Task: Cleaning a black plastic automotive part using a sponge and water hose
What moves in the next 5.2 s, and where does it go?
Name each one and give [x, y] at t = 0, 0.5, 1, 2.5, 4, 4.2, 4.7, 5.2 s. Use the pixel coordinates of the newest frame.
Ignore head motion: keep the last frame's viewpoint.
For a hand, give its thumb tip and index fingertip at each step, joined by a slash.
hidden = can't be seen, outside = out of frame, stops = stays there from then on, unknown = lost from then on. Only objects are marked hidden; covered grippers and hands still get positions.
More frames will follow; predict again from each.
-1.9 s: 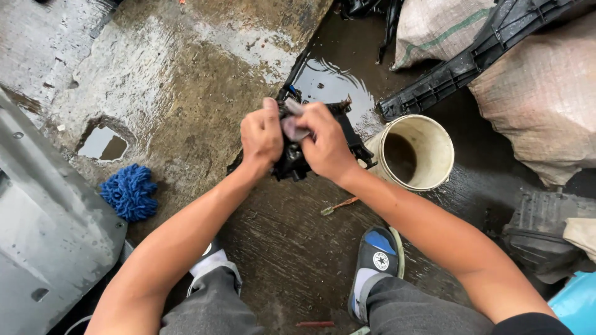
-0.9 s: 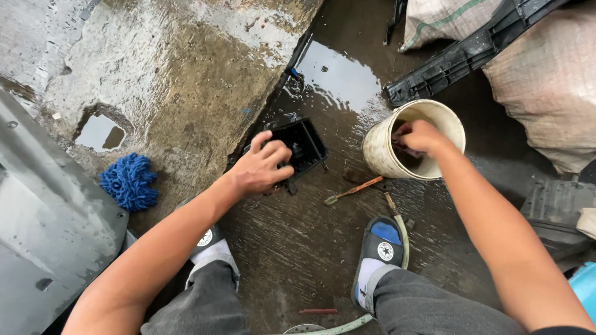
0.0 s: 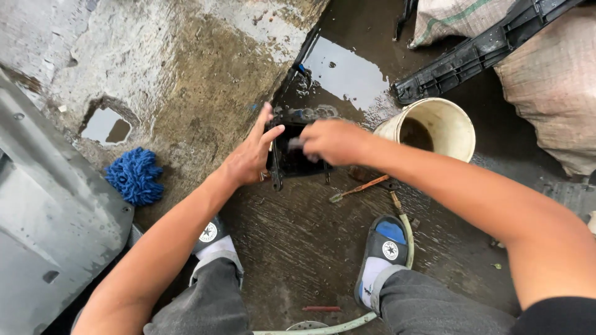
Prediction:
black plastic automotive housing: [298, 154] [304, 160] [313, 160] [304, 147] [305, 155] [297, 157] [317, 139] [328, 121]
small purple-gray rag: [297, 144] hidden hidden [314, 153] hidden hidden hidden hidden
left hand: [276, 157]/[281, 124] [272, 176]/[292, 141] [279, 174]/[294, 139] [288, 158]/[295, 111] [289, 145]/[271, 132] [281, 147]/[272, 155] [176, 142]/[170, 139] [139, 152]/[137, 134]
right hand: [311, 146]/[313, 151] [315, 162]/[319, 165] [300, 161]/[305, 161] [314, 166]/[321, 155] [351, 141]/[347, 119] [327, 192]/[301, 145] [336, 145]/[327, 126] [329, 121]/[321, 101]

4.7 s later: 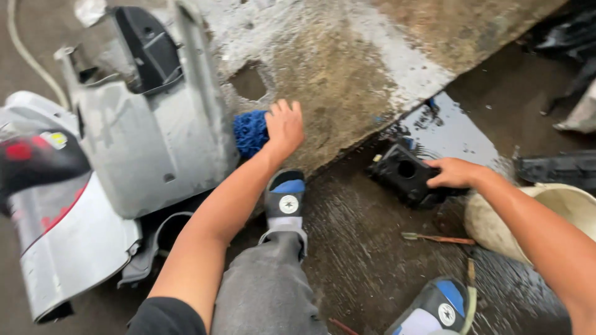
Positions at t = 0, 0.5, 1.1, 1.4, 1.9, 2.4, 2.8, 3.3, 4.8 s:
black plastic automotive housing: [410, 175] [435, 150] stops
blue chenille sponge: [252, 132] [264, 116] [518, 89] [492, 191] [469, 223] [431, 209] [472, 229] [439, 218] [418, 204]
left hand: [296, 117]/[293, 112] [273, 110]/[279, 95] [469, 1]/[486, 8] [484, 147]/[507, 157] [461, 208]/[455, 210] [424, 178]/[420, 188] [468, 208]/[458, 217] [436, 182]/[430, 189] [412, 177]/[410, 185]
right hand: [425, 188]/[421, 168] [444, 163]/[442, 144] [574, 83]/[518, 67] [496, 157]/[500, 150] [485, 198]/[487, 200] [450, 196]/[453, 198] [489, 219]/[475, 218] [455, 209]/[449, 212] [445, 196]/[431, 197]

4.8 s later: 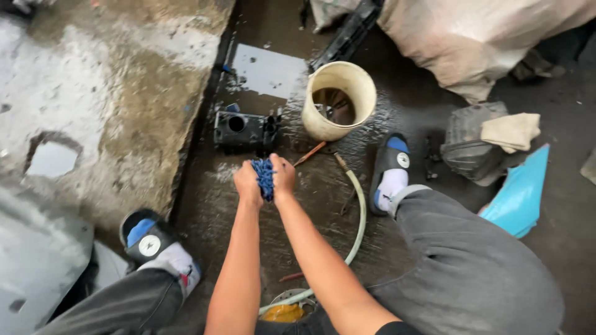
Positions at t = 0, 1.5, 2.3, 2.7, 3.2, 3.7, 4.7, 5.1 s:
black plastic automotive housing: [246, 129] [249, 135] [251, 156] [246, 151] [239, 152] [236, 152] [240, 158] [236, 159]
blue chenille sponge: [264, 177] [281, 150] [292, 147] [247, 156] [240, 158] [238, 156] [261, 166] [259, 137]
left hand: [248, 160]/[256, 165] [226, 137]/[231, 115] [269, 180]/[233, 160] [265, 186]/[244, 173] [254, 182]/[237, 173] [256, 185]/[237, 179] [256, 184]/[234, 180] [271, 175]/[226, 171]
right hand: [273, 156]/[269, 164] [293, 138]/[283, 132] [291, 136]/[300, 130] [241, 170]/[241, 151] [242, 164]/[236, 152] [245, 165]/[231, 153] [260, 173]/[264, 158] [246, 137]/[259, 130]

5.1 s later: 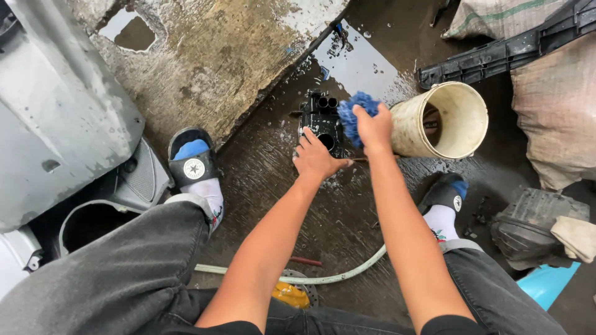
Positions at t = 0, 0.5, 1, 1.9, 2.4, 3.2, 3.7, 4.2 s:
blue chenille sponge: [358, 115] [346, 107] [327, 122] [318, 95] [326, 86] [346, 107] [343, 153] [334, 163]
left hand: [351, 161]/[305, 130] [345, 165]/[304, 129] [325, 145]/[303, 126] [345, 158]/[303, 127] [342, 158]/[301, 127] [339, 146]/[306, 131] [318, 137]/[308, 124] [324, 140]/[313, 130]
right hand: [347, 108]/[359, 108] [341, 107]/[350, 99] [325, 137]/[319, 123] [320, 102]/[320, 93] [313, 91]/[322, 59] [335, 104]/[353, 82] [333, 162]/[340, 146] [330, 174]/[338, 155]

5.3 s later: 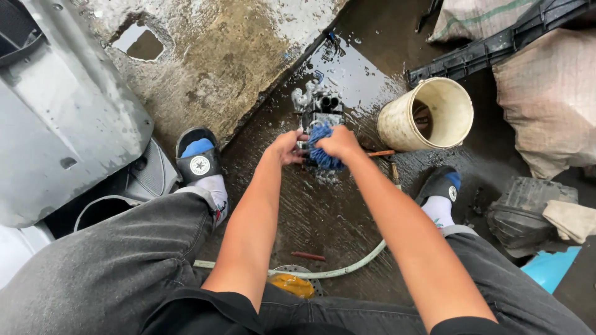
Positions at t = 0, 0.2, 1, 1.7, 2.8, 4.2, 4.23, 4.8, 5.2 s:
black plastic automotive housing: [324, 123] [327, 128] [330, 151] [329, 150] [329, 144] [336, 137] stops
blue chenille sponge: [323, 146] [355, 143] [335, 142] [346, 134] [322, 165] [325, 155] [324, 158] [328, 168] [324, 164]
left hand: [299, 130]/[309, 137] [301, 128]/[293, 128] [320, 147]/[323, 144] [323, 143]/[325, 139] [317, 140]/[318, 140] [323, 140]/[324, 142] stops
right hand: [316, 146]/[322, 139] [342, 136]/[348, 126] [331, 157]/[342, 134] [342, 141]/[353, 124] [323, 179]/[315, 163] [322, 166]/[323, 149] [322, 169]/[323, 152] [328, 179]/[324, 167] [325, 176]/[322, 161]

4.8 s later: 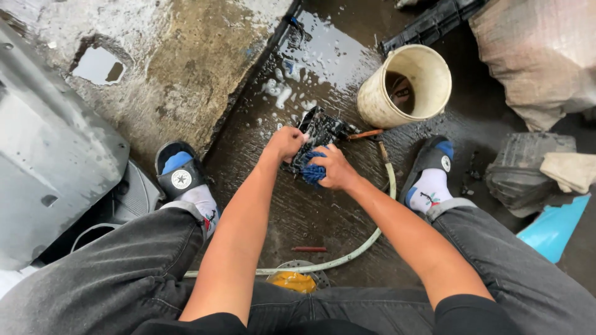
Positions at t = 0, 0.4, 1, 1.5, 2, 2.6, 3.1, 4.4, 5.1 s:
black plastic automotive housing: [317, 137] [318, 136] [317, 154] [307, 147] [307, 153] [310, 157] [312, 153] [309, 147] [311, 143]
blue chenille sponge: [315, 167] [310, 163] [370, 149] [325, 134] [318, 136] [319, 132] [314, 125] [327, 141] [315, 150]
left hand: [305, 142]/[307, 144] [308, 140]/[307, 145] [308, 130]/[307, 132] [284, 94]/[297, 115] [287, 113]/[311, 122] [301, 112]/[315, 124] [304, 118]/[315, 132] [301, 108]/[309, 121] [290, 112]/[298, 122]
right hand: [316, 178]/[310, 166] [313, 175]/[307, 161] [369, 147]/[372, 134] [322, 142]/[321, 117] [314, 148]/[317, 130] [315, 143]/[313, 121] [311, 137]/[308, 116] [315, 152]/[323, 134] [313, 166]/[310, 148]

